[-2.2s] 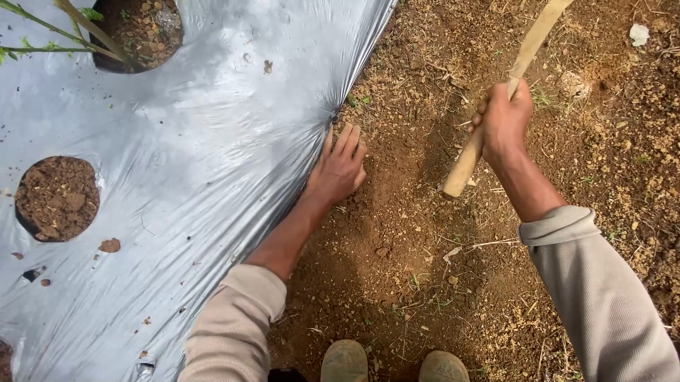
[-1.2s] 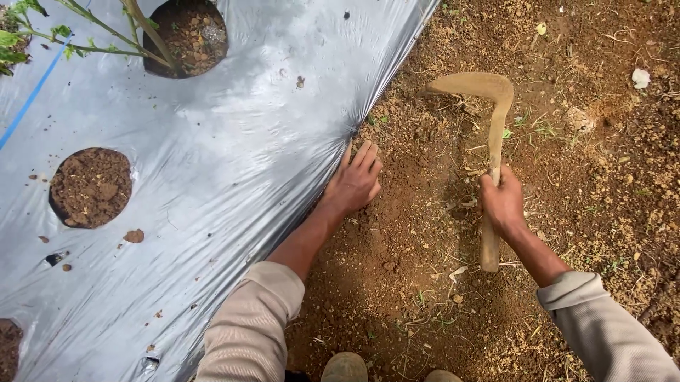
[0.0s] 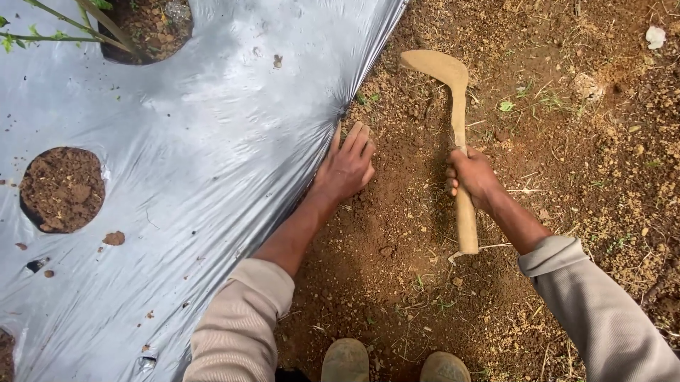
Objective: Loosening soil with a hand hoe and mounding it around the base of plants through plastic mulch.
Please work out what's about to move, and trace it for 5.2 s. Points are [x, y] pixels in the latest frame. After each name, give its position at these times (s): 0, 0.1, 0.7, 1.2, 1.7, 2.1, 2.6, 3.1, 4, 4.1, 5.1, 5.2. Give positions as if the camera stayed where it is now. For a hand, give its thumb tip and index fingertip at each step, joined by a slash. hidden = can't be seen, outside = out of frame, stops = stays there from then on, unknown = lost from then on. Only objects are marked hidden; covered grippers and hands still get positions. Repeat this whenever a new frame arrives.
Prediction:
curved hand hoe with wooden handle: [459, 134] [465, 145] [463, 151] [451, 158] [449, 157] [442, 162] [448, 167] [447, 169] [518, 217] [522, 222] [525, 253] [525, 251]
left hand: [369, 162]/[370, 146] [369, 162]/[370, 146] [369, 162]/[368, 148] [368, 160]/[366, 153] [368, 160]/[367, 152] [367, 159]/[367, 149] [365, 159]/[366, 150] [363, 159]/[367, 154] [423, 233]/[422, 218] [404, 223]/[413, 194] [366, 222]/[367, 226] [379, 239]/[372, 223]
right hand: [450, 161]/[449, 158] [456, 170]/[455, 168] [463, 175]/[458, 171] [453, 183]/[451, 173] [452, 180]/[452, 167] [447, 186]/[448, 173] [451, 189]/[448, 178] [452, 191]/[451, 179] [517, 241]/[514, 242] [519, 246]/[515, 245] [522, 279]/[517, 273] [521, 278]/[515, 271]

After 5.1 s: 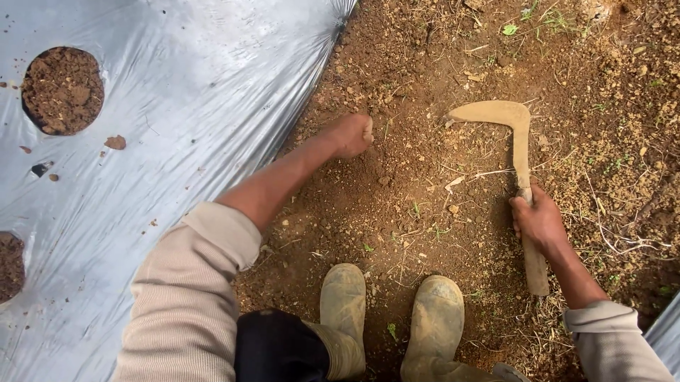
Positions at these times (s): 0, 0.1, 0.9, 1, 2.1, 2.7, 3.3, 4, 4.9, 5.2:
curved hand hoe with wooden handle: [522, 175] [522, 173] [507, 170] [507, 170] [523, 106] [501, 119] [479, 122] [453, 185] [502, 167] [467, 193]
left hand: [364, 143]/[365, 144] [377, 161]/[370, 145] [341, 88]/[334, 88] [342, 89]/[333, 88] [361, 153]/[367, 139] [366, 143]/[369, 132] [357, 143]/[366, 121] [355, 149]/[366, 117] [356, 169]/[365, 141] [353, 167]/[364, 145]
right hand: [517, 200]/[513, 197] [516, 200]/[512, 194] [499, 194]/[496, 194] [500, 195]/[496, 195] [500, 128]/[502, 124] [483, 141]/[484, 137] [465, 147]/[466, 140] [457, 212]/[452, 204] [483, 194]/[485, 190] [465, 220]/[462, 212]

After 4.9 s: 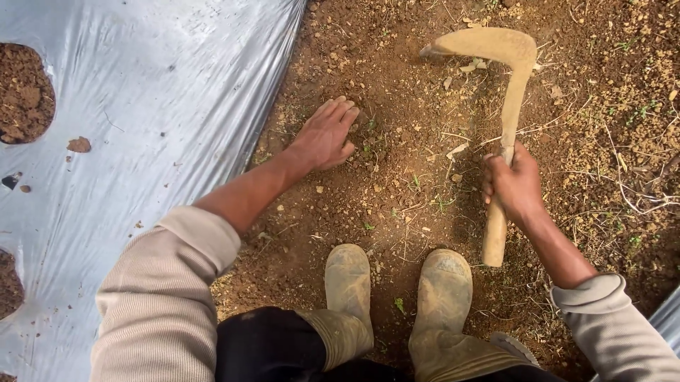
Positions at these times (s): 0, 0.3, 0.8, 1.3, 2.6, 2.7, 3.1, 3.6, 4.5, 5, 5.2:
curved hand hoe with wooden handle: [509, 129] [471, 161] [443, 199] [522, 159] [485, 178] [516, 152] [468, 174] [469, 177] [515, 158] [521, 151] [523, 143]
left hand: [347, 145]/[355, 112] [344, 143]/[354, 117] [368, 155]/[374, 113] [371, 169]/[377, 130] [365, 167]/[373, 133] [366, 168]/[372, 134] [364, 167]/[371, 136] [362, 166]/[369, 134] [362, 169]/[366, 142] [362, 160]/[366, 135] [357, 164]/[361, 139]
right hand: [488, 161]/[490, 156] [469, 191]/[466, 182] [452, 226]/[448, 220] [506, 178]/[506, 176] [481, 208]/[482, 198] [503, 172]/[503, 170] [467, 198]/[465, 197] [470, 200]/[467, 200] [504, 179]/[502, 176] [509, 175]/[510, 171] [510, 169]/[511, 168]

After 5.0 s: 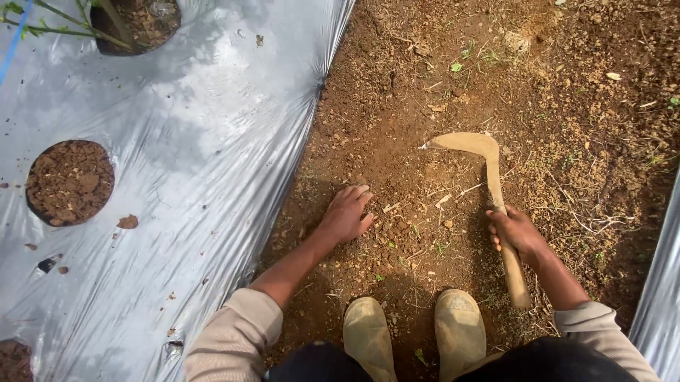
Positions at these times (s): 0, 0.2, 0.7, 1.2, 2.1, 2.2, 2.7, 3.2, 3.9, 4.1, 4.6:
curved hand hoe with wooden handle: [495, 196] [495, 190] [519, 165] [500, 111] [468, 61] [447, 75] [486, 79] [478, 101] [514, 101] [495, 116] [498, 109]
left hand: [371, 217]/[370, 196] [368, 220]/[368, 199] [344, 193]/[346, 175] [356, 174]/[355, 159] [385, 198]/[385, 192] [399, 191]/[395, 183] [439, 173]/[432, 163] [430, 181]/[426, 168] [426, 184]/[425, 176] [424, 186]/[423, 180] [423, 191]/[426, 185]
right hand: [491, 216]/[490, 213] [491, 211]/[491, 210] [509, 184]/[506, 184] [490, 124]/[492, 126] [457, 77]/[457, 75] [441, 93]/[439, 91] [479, 96]/[478, 97] [473, 118]/[474, 119] [498, 116]/[500, 112] [487, 135]/[490, 133] [491, 125]/[492, 122]

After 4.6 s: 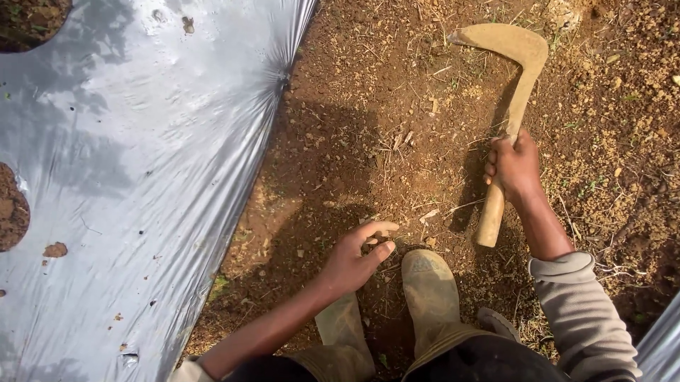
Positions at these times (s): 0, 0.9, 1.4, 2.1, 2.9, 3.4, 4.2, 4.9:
curved hand hoe with wooden handle: [513, 122] [475, 154] [456, 174] [458, 162] [539, 69] [501, 75] [443, 99] [440, 94]
left hand: [389, 247]/[398, 230] [391, 250]/[398, 234] [392, 251]/[400, 236] [390, 247]/[398, 232] [351, 214]/[350, 183] [358, 217]/[350, 180] [354, 212]/[350, 182] [357, 220]/[349, 184]
right hand: [500, 142]/[503, 138] [466, 173]/[467, 171] [462, 199]/[454, 197] [458, 185]/[456, 182] [513, 85]/[516, 83] [487, 98]/[486, 96] [445, 125]/[437, 113] [439, 121]/[436, 109]

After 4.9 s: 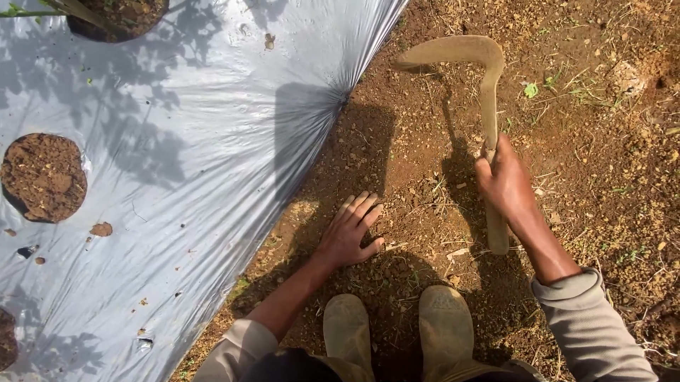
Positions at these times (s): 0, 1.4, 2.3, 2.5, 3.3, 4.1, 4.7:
curved hand hoe with wooden handle: [491, 136] [506, 148] [474, 149] [485, 156] [525, 138] [503, 128] [529, 113]
right hand: [486, 162]/[484, 150] [499, 174]/[495, 166] [464, 178]/[460, 162] [474, 182]/[473, 170] [502, 164]/[506, 154] [487, 153]/[487, 145] [505, 130]/[509, 123]

